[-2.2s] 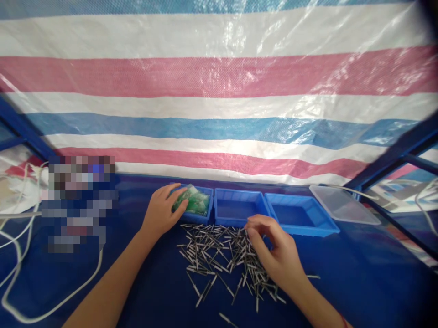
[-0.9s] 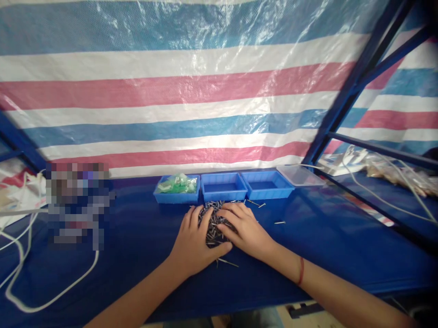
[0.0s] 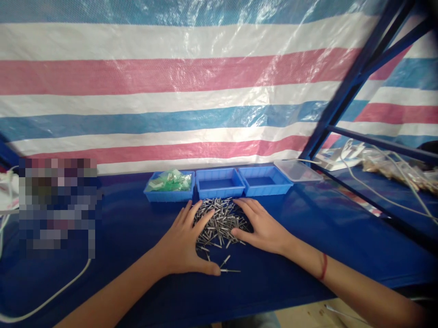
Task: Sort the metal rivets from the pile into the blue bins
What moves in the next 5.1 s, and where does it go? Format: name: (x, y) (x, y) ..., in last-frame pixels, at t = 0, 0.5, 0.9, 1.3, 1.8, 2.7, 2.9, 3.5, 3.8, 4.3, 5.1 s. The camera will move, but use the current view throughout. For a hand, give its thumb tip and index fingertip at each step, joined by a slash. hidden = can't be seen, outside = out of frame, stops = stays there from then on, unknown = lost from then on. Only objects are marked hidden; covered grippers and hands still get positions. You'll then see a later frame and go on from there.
left hand: (216, 278)/(212, 211) (225, 271)/(221, 209) (221, 234)/(219, 203) (203, 207)/(200, 191) (186, 197)/(189, 195) (206, 215)/(207, 206) (215, 239)/(212, 211) (224, 242)/(219, 211) (227, 243)/(219, 209) (226, 244)/(210, 200) (221, 235)/(218, 213)
right hand: (233, 231)/(232, 201) (226, 256)/(219, 203) (221, 224)/(214, 210) (226, 202)/(219, 189) (228, 197)/(215, 192) (253, 184)/(255, 193) (252, 193)/(253, 186) (232, 234)/(225, 219) (233, 226)/(225, 219) (221, 209)/(215, 203) (229, 233)/(212, 220)

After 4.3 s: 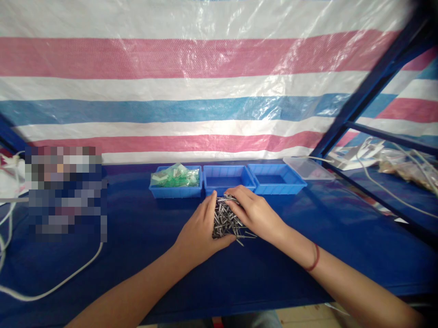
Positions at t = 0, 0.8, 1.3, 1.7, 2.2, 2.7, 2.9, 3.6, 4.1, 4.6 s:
metal rivet: hidden hidden hidden hidden hidden hidden hidden (229, 210) (216, 190) (220, 192)
left hand: (233, 238)/(217, 194) (228, 229)/(225, 208) (234, 247)/(222, 198) (234, 242)/(221, 197) unknown
right hand: (230, 204)/(223, 197) (237, 228)/(219, 214) (235, 220)/(221, 216) (238, 206)/(223, 206) (257, 240)/(255, 224) (268, 236)/(267, 236) (269, 231)/(269, 237) (260, 222)/(255, 224) (222, 192)/(220, 189) (225, 193)/(223, 196)

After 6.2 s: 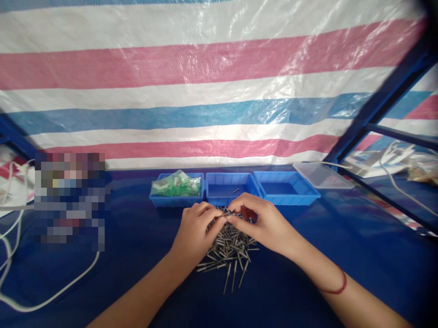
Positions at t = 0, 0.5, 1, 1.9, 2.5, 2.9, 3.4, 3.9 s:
metal rivet: (227, 214) (225, 212) (240, 185) hidden hidden hidden hidden hidden
left hand: (223, 219)/(223, 222) (221, 217)/(221, 218) (218, 216)/(221, 210) (217, 227)/(224, 220) (218, 222)/(222, 219) (218, 223)/(225, 220) (220, 219)/(222, 213) (221, 216)/(222, 214)
right hand: (231, 219)/(230, 219) (230, 215)/(225, 216) (244, 193)/(242, 192) (240, 217)/(231, 216) (239, 227)/(233, 227) (239, 230)/(237, 230) (239, 219)/(240, 225) (232, 215)/(233, 221)

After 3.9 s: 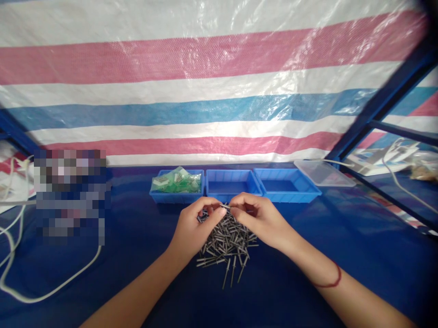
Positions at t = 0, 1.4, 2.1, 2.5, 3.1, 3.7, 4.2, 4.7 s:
metal rivet: (227, 207) (236, 189) (237, 186) (237, 186) (237, 186) hidden hidden hidden
metal rivet: hidden hidden hidden (228, 213) (230, 210) (236, 183) hidden hidden
left hand: (220, 211)/(221, 210) (226, 227)/(229, 220) (228, 225)/(231, 218) (227, 217)/(227, 217) (223, 214)/(228, 211) (230, 222)/(236, 217) (233, 229)/(237, 228) (240, 231)/(238, 225)
right hand: (231, 210)/(233, 216) (241, 197)/(240, 198) (259, 226)/(261, 232) (234, 222)/(232, 224) (237, 211)/(242, 219) (262, 239)/(276, 237) (268, 231)/(277, 240) (251, 228)/(263, 238)

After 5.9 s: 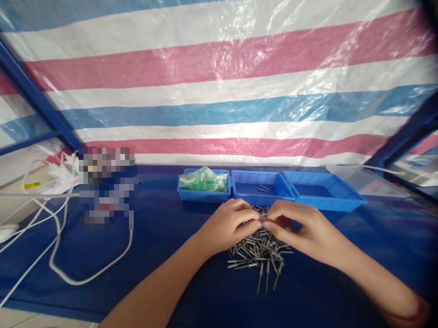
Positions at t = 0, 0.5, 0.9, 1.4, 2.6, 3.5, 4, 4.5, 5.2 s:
metal rivet: (264, 219) (267, 188) hidden hidden hidden hidden hidden hidden hidden
metal rivet: hidden hidden (255, 211) (257, 211) (256, 213) (269, 187) hidden hidden hidden
metal rivet: hidden hidden hidden hidden hidden hidden (260, 212) (261, 212) (267, 186)
left hand: (261, 225)/(262, 226) (251, 215)/(253, 214) (249, 211)/(251, 215) (258, 218)/(257, 217) (257, 218)/(255, 218) (246, 211)/(251, 208) (258, 217)/(259, 215) (260, 218)/(258, 217) (250, 215)/(255, 212)
right hand: (267, 226)/(270, 229) (272, 190)/(274, 190) (262, 215)/(258, 217) (266, 216)/(262, 214) (267, 220)/(258, 216) (272, 218)/(271, 221) (272, 214)/(264, 217) (269, 212)/(264, 213) (276, 192)/(281, 200)

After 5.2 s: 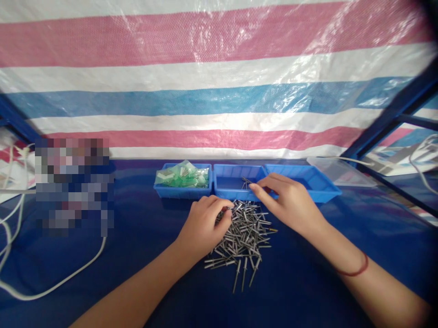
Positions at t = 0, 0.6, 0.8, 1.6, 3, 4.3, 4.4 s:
left hand: (229, 213)/(234, 210) (225, 214)/(232, 207) (225, 214)/(232, 207) (227, 215)/(234, 213) (227, 216)/(234, 214) (237, 218)/(234, 217) (233, 214)/(231, 215)
right hand: (255, 188)/(260, 196) (271, 223)/(274, 229) (268, 223)/(272, 226) (270, 220)/(267, 222) (272, 225)/(270, 228) (243, 217)/(237, 215) (245, 216)/(238, 214)

